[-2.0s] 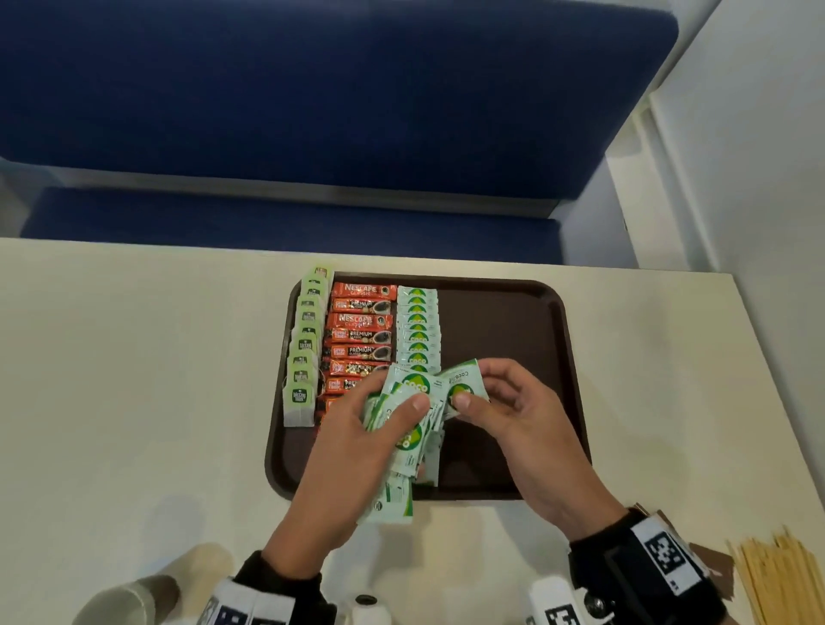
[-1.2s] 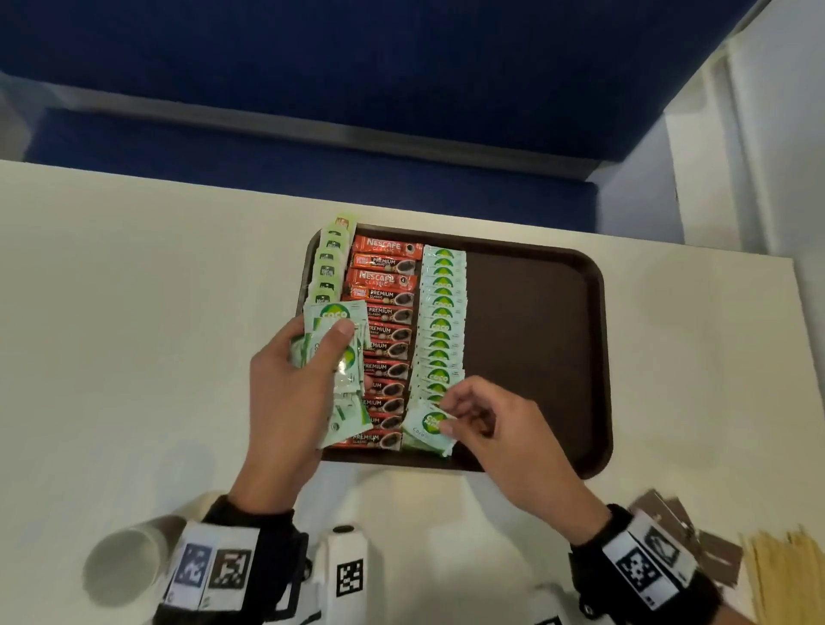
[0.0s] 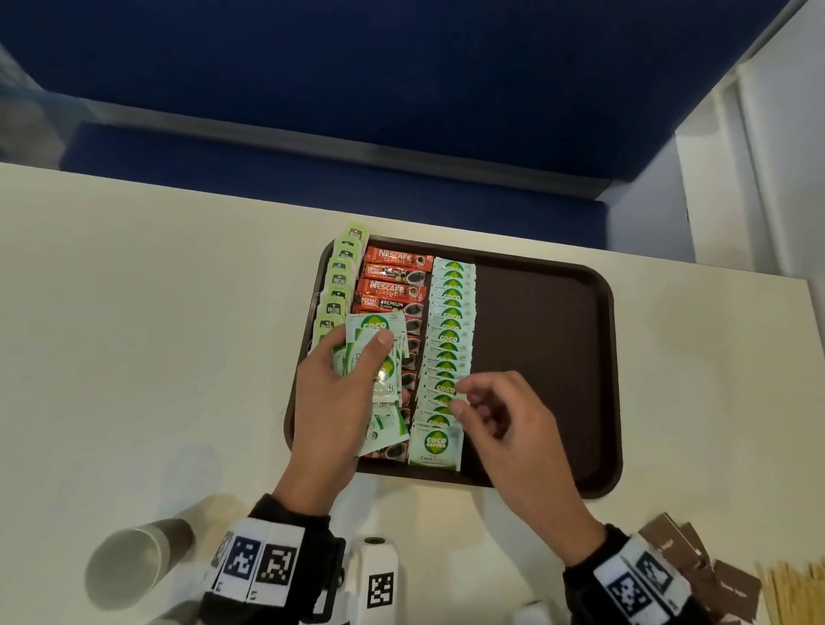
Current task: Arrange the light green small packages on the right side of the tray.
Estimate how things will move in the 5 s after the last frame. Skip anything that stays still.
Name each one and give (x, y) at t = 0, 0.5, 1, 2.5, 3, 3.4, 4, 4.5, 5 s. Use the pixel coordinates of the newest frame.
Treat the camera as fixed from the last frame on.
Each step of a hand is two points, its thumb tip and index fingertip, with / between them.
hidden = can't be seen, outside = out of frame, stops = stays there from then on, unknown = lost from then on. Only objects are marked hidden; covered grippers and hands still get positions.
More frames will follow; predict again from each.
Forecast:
bunch of light green packets: (378, 378) (406, 335) (411, 326) (384, 329) (405, 326) (408, 316) (410, 313) (387, 321) (386, 324)
light green packet: hidden (423, 325) (463, 307) (455, 247) (456, 232) (456, 232) (456, 232) (456, 232) hidden
light green packet: hidden hidden hidden hidden hidden (425, 295) (435, 310) (470, 249) (457, 257)
light green packet: hidden hidden hidden (388, 287) (406, 280) (404, 270) (409, 269) (381, 277) (379, 282)
left hand: (386, 332)/(384, 322) (410, 287)/(408, 274) (433, 294)/(425, 275) (407, 295)/(391, 282) (426, 289)/(417, 275) (418, 273)/(406, 264) (426, 278)/(411, 266) (397, 285)/(379, 275) (397, 290)/(379, 280)
right hand: (456, 405)/(459, 395) (431, 333)/(442, 316) (472, 312)/(469, 302) (466, 239)/(469, 234) (431, 273)/(424, 270) (419, 314)/(447, 298) (450, 312)/(445, 309) (486, 237)/(481, 239) (467, 246)/(464, 244)

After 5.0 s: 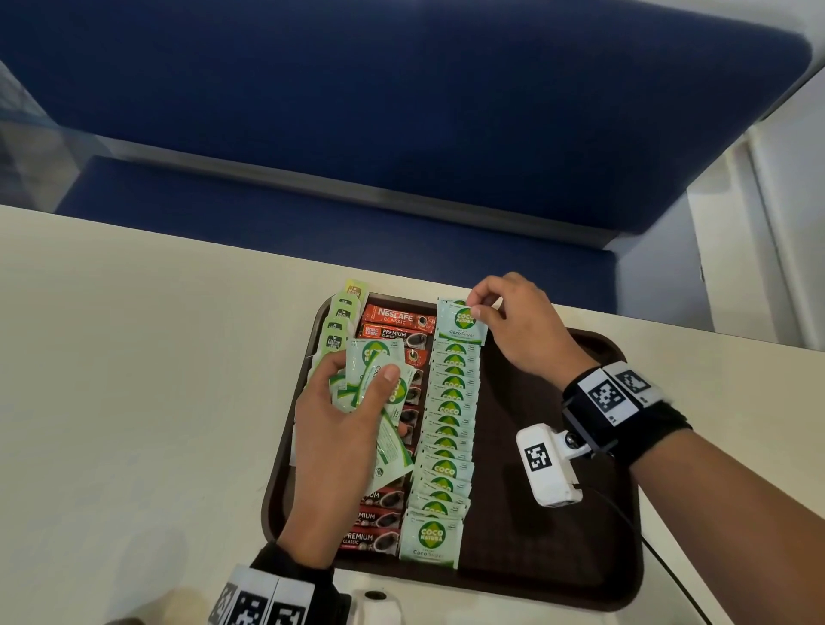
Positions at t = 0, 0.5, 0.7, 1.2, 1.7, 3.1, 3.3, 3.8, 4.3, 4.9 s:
bunch of light green packets: (380, 406) (383, 409) (382, 408) (382, 408) (397, 406) (371, 424) (374, 423) (404, 422) (385, 420) (378, 425)
light green packet: hidden hidden hidden hidden (410, 384) (460, 334) (459, 332) (463, 328) hidden hidden
light green packet: (375, 357) (379, 359) (378, 358) (378, 358) (396, 355) (372, 378) (376, 377) (428, 362) (476, 323) (463, 339)
left hand: (393, 368)/(375, 353) (395, 371)/(375, 356) (395, 369)/(375, 355) (394, 368)/(375, 352) (413, 365)/(398, 352) (386, 384)/(372, 370) (389, 381)/(373, 368) (430, 368)/(419, 358) (405, 369)/(399, 366) (394, 378)/(382, 368)
right hand: (472, 309)/(469, 308) (472, 307)/(470, 305) (471, 309)/(469, 306) (472, 309)/(469, 302) (412, 394)/(427, 364) (473, 325)/(470, 321) (474, 323)/(469, 317) (443, 358)/(436, 347) (498, 324)/(503, 316) (488, 337)/(490, 329)

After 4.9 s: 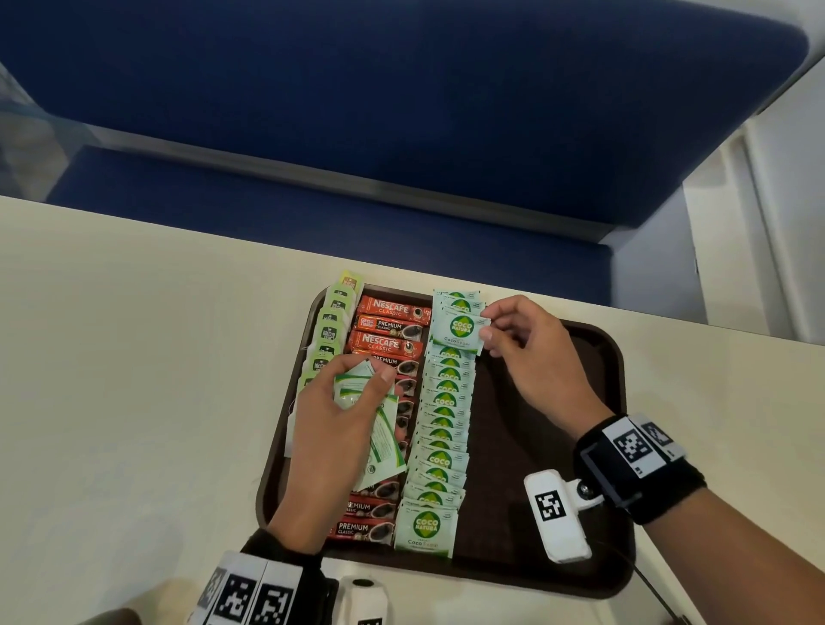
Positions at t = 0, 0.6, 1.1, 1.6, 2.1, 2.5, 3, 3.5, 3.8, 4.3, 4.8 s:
bunch of light green packets: (374, 415) (375, 417) (384, 410) (372, 391) (388, 410) (379, 405) (371, 408) (376, 407) (374, 406) (396, 385) (396, 399)
light green packet: hidden hidden hidden (459, 373) (445, 397) (473, 346) (458, 344) stops
light green packet: hidden hidden hidden hidden hidden hidden hidden hidden hidden (418, 401) (449, 386)
left hand: (389, 369)/(377, 359) (391, 369)/(377, 356) (396, 351)/(388, 350) (387, 354)/(378, 352) (427, 392)/(420, 376) (411, 378)/(401, 357) (401, 379)/(389, 356) (405, 381)/(395, 359) (403, 379)/(393, 359) (405, 372)/(413, 352) (431, 393)/(416, 375)
right hand: (484, 328)/(486, 321) (477, 340)/(480, 320) (427, 378)/(452, 372) (452, 391)/(462, 385) (466, 437)/(457, 385) (498, 341)/(490, 339) (481, 327)/(473, 326) (478, 334)/(473, 332) (478, 334)/(478, 326) (418, 409)/(430, 376) (464, 377)/(468, 363)

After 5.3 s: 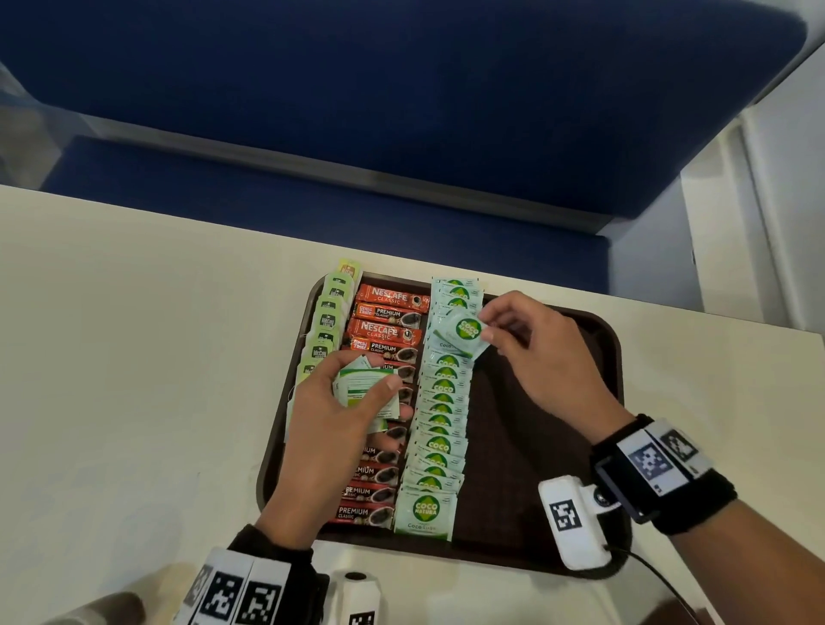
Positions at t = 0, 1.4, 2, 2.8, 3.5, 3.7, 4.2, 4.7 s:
bunch of light green packets: (367, 388) (386, 383) (384, 398) (367, 397) (363, 397) (363, 395) (375, 392) (379, 384)
light green packet: (464, 331) (447, 347) hidden hidden hidden hidden hidden hidden
light green packet: hidden (393, 376) (428, 370) (454, 351) (450, 355) (449, 358) (450, 357) hidden
left hand: (395, 380)/(380, 359) (394, 374)/(393, 351) (406, 359)/(412, 358) (393, 374)/(388, 368) (389, 374)/(384, 366) (387, 373)/(382, 365) (373, 378)/(385, 359) (417, 378)/(405, 362)
right hand: (485, 332)/(481, 321) (456, 354)/(461, 342) (461, 386)/(455, 384) (477, 342)/(472, 340) (472, 345)/(466, 340) (469, 351)/(465, 344) (476, 340)/(474, 330) (433, 387)/(436, 374)

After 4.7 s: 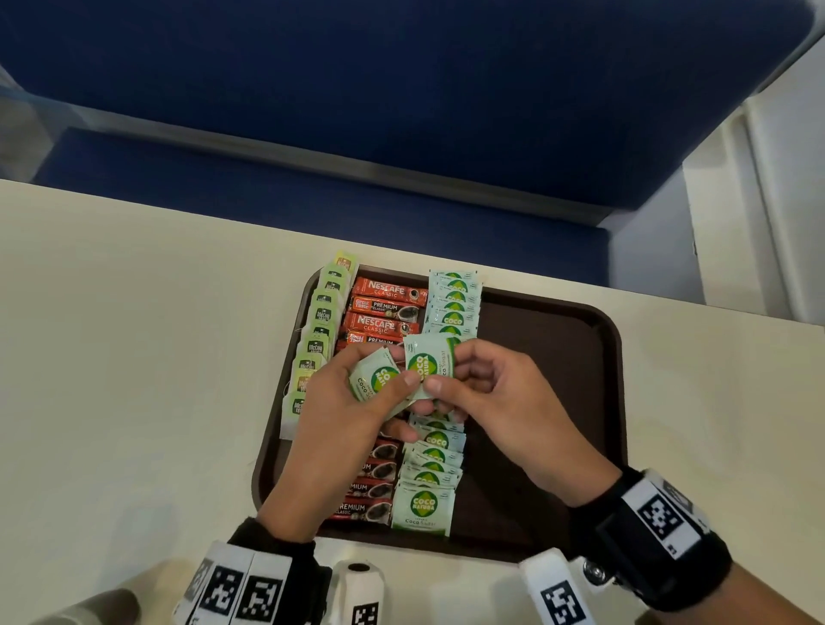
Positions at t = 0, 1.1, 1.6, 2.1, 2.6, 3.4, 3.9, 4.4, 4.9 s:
light green packet: (429, 362) (448, 365) (444, 365) hidden hidden hidden hidden hidden hidden
light green packet: hidden (356, 393) (357, 392) (416, 394) (441, 385) (450, 374) (445, 378) stops
left hand: (414, 373)/(402, 357) (386, 386)/(382, 373) (388, 385)/(382, 372) (418, 398)/(399, 350) (426, 401)/(417, 380) (379, 391)/(379, 378) (376, 392)/(375, 381) (371, 397)/(369, 386) (416, 405)/(419, 391)
right hand: (430, 382)/(434, 368) (469, 362)/(467, 352) (465, 367)/(461, 349) (437, 381)/(427, 355) (464, 373)/(463, 356) (471, 372)/(465, 366) (467, 373)/(457, 363) (466, 376)/(460, 358) (637, 447)/(637, 427)

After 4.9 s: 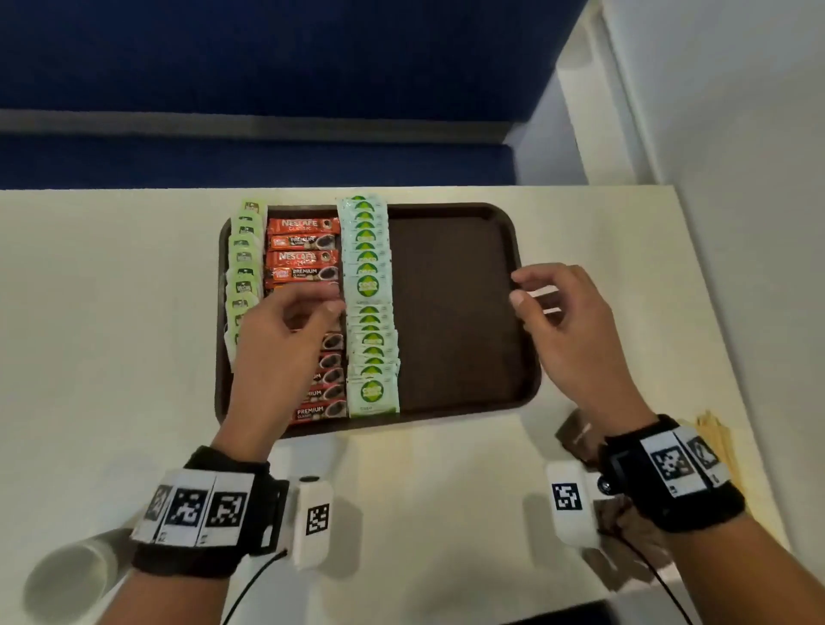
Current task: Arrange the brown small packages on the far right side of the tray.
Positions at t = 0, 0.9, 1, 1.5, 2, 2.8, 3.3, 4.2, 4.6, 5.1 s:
bunch of brown sugar packets: (606, 496) (606, 496) (612, 504) (591, 486) (582, 469) (585, 472) (574, 446) (550, 426) (564, 423) (543, 409)
left hand: (337, 301)/(338, 290) (638, 449)/(639, 415) (636, 462)/(637, 409) (623, 518)/(617, 431) (616, 483)/(609, 438) (636, 469)/(621, 460) (620, 433)/(629, 429) (613, 431)/(601, 407) (642, 435)/(633, 410) (619, 404)/(611, 389)
right hand: (520, 293)/(517, 278) (663, 572)/(719, 515) (631, 599)/(699, 514) (608, 540)/(656, 483) (599, 500)/(636, 479) (611, 484)/(629, 488) (605, 464)/(629, 452) (583, 465)/(605, 444) (606, 464)/(625, 445) (607, 435)/(616, 420)

